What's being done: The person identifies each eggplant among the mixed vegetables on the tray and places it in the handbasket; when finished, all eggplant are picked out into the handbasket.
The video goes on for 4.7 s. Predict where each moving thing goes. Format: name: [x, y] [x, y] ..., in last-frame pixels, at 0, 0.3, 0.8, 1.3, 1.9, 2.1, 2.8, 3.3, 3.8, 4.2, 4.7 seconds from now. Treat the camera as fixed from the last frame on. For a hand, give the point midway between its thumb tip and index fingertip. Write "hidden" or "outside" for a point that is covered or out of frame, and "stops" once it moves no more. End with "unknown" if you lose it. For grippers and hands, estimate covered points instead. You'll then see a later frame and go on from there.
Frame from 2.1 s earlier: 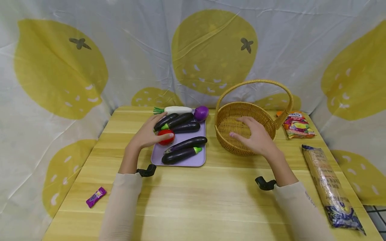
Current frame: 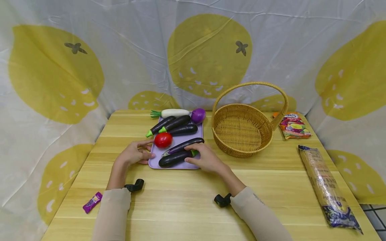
dark eggplant with green stem: [177, 158] [176, 158] [175, 157] [175, 158] [188, 146] [197, 141] [233, 123] [239, 121] stops
right hand: [181, 154] [179, 154] [175, 156] [174, 156] [188, 146] [197, 140] [233, 123] [238, 121] [236, 120] stops

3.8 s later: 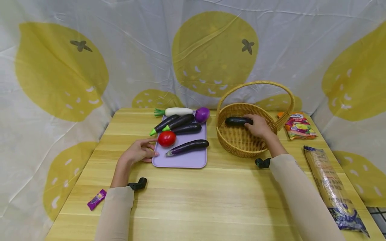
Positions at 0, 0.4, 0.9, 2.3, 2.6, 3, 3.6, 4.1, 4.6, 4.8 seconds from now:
right hand: [240, 120] [240, 120] [239, 118] [196, 142] [194, 143] [192, 143] stops

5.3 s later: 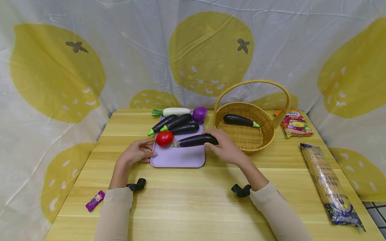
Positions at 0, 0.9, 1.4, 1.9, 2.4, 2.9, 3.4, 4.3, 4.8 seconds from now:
long eggplant with purple stem: [197, 140] [241, 124] stops
right hand: [199, 139] [244, 124] [242, 122] [241, 122] [240, 122] [238, 119] [221, 123] [186, 129] [186, 129]

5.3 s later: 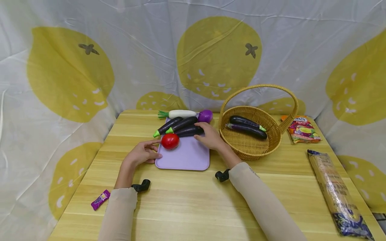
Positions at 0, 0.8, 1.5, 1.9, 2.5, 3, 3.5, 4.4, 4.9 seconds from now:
dark eggplant with green stem: [189, 132] [188, 134] [189, 132] [193, 131] [215, 129] [233, 128] [248, 129] [243, 133] [244, 135]
right hand: [191, 130] [188, 134] [192, 131] [195, 130] [217, 129] [236, 128] [250, 129] [245, 134] [246, 133]

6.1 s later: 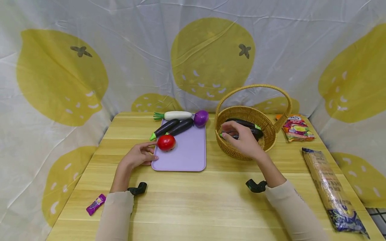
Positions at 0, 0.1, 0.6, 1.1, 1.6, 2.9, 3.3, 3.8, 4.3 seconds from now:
right hand: [218, 131] [211, 133] [190, 132] [180, 125] [179, 126] [180, 129] [180, 130] [181, 129] [183, 127]

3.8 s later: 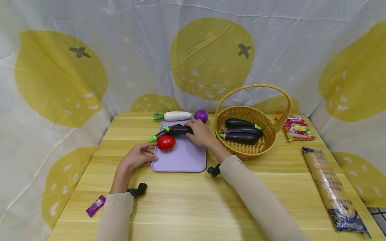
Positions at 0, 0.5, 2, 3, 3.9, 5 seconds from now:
dark eggplant with green stem: [180, 130] [182, 128] [242, 133] [242, 143] stops
right hand: [181, 129] [183, 127] [242, 134] [241, 143] [235, 135] [185, 134]

